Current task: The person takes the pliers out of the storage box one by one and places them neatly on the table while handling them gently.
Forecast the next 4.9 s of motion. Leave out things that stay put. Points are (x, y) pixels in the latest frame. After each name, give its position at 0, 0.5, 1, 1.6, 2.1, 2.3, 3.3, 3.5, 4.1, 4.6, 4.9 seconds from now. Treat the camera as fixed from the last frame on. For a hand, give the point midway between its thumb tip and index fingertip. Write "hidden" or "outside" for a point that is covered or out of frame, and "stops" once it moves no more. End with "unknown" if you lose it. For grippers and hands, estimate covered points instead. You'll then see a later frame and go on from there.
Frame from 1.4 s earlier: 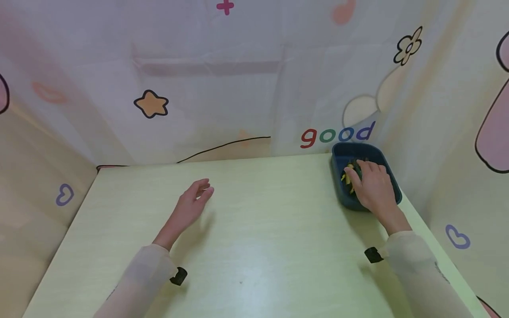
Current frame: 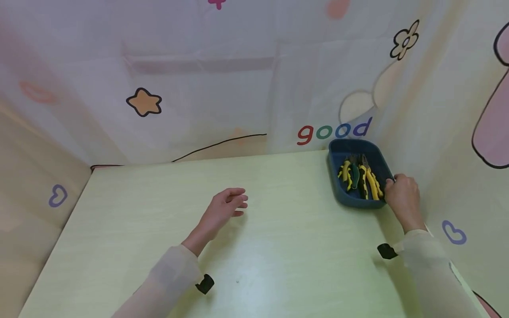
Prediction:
dark blue plastic storage box: (360, 173) (358, 174) (349, 175) (333, 180) (314, 185) (304, 189) (288, 196) (283, 197) (272, 201) (264, 204) (258, 206)
green and yellow handled pliers: (352, 172) (351, 173) (343, 175) (327, 180) (309, 184) (300, 188) (284, 195) (281, 196) (269, 199) (261, 203) (256, 205)
yellow and black handled pliers: (369, 178) (367, 178) (357, 181) (341, 186) (322, 190) (312, 194) (297, 202) (293, 203) (283, 207) (275, 210) (270, 212)
left hand: (249, 192) (258, 196) (261, 198) (268, 200) (269, 202) (270, 202) (264, 207) (260, 208) (251, 209) (243, 212) (239, 215)
right hand: (386, 177) (383, 183) (375, 185) (358, 193) (339, 199) (330, 203) (315, 209) (312, 210) (303, 213) (295, 216) (291, 217)

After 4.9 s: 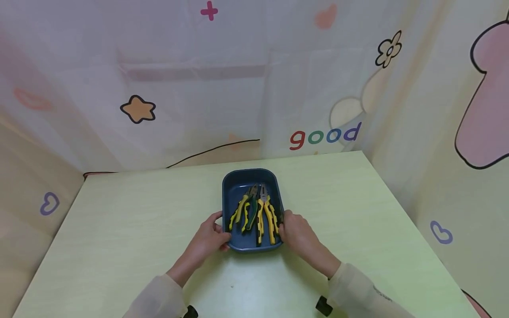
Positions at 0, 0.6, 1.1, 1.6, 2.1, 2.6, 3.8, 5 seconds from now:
dark blue plastic storage box: (252, 210) (244, 214) (240, 218) stops
green and yellow handled pliers: (250, 209) (243, 214) (238, 217) (236, 218) (237, 218) (239, 214) stops
yellow and black handled pliers: (264, 216) (257, 220) (253, 224) stops
left hand: (233, 220) (224, 224) (219, 228) (217, 231) (218, 231) (216, 223) (241, 213) (239, 221)
right hand: (285, 221) (278, 226) (272, 229) stops

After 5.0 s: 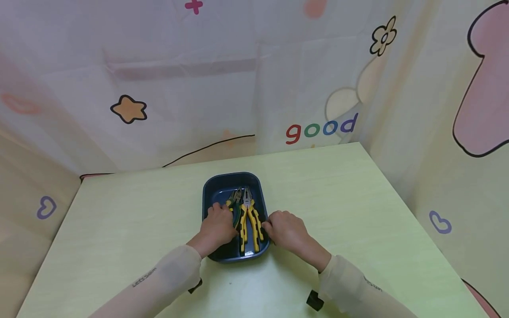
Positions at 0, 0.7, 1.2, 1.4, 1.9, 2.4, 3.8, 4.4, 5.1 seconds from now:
green and yellow handled pliers: (235, 210) (235, 209) (235, 209) (235, 209) (232, 207) (231, 203) (225, 204) (217, 197) (184, 186)
left hand: (236, 217) (236, 220) (237, 219) (238, 218) (239, 215) (238, 205) (237, 198) (226, 194) (198, 182)

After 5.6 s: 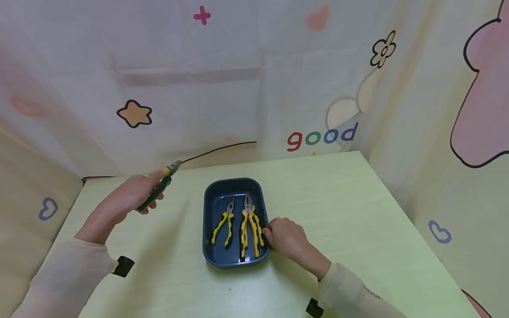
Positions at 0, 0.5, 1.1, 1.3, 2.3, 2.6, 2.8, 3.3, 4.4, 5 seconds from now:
green and yellow handled pliers: (159, 185) (130, 187) (110, 188) (101, 189) (106, 187) (110, 192) (109, 193) (110, 201) (117, 209) (117, 214)
left hand: (172, 183) (146, 183) (125, 184) (116, 187) (113, 196) (118, 203) (118, 202) (120, 205) (124, 215) (126, 218)

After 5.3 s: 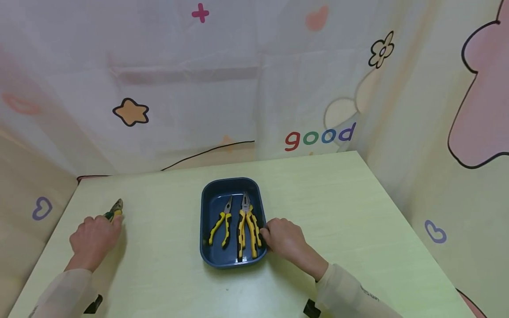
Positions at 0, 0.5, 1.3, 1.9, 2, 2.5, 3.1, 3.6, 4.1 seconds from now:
green and yellow handled pliers: (113, 216) (114, 216) (115, 219) (113, 227) stops
left hand: (123, 219) (124, 220) (127, 225) (130, 229) (130, 230) (128, 230) (128, 225) (147, 219) (170, 207)

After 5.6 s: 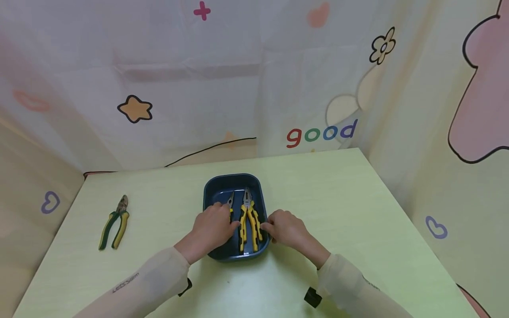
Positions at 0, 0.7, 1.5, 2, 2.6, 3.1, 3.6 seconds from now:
yellow and black handled pliers: (248, 220) (248, 220) (248, 215) (247, 215) (238, 223) (232, 220) (228, 214)
left hand: (239, 214) (251, 226) (250, 219) (249, 219) (251, 220) (248, 212) (243, 200)

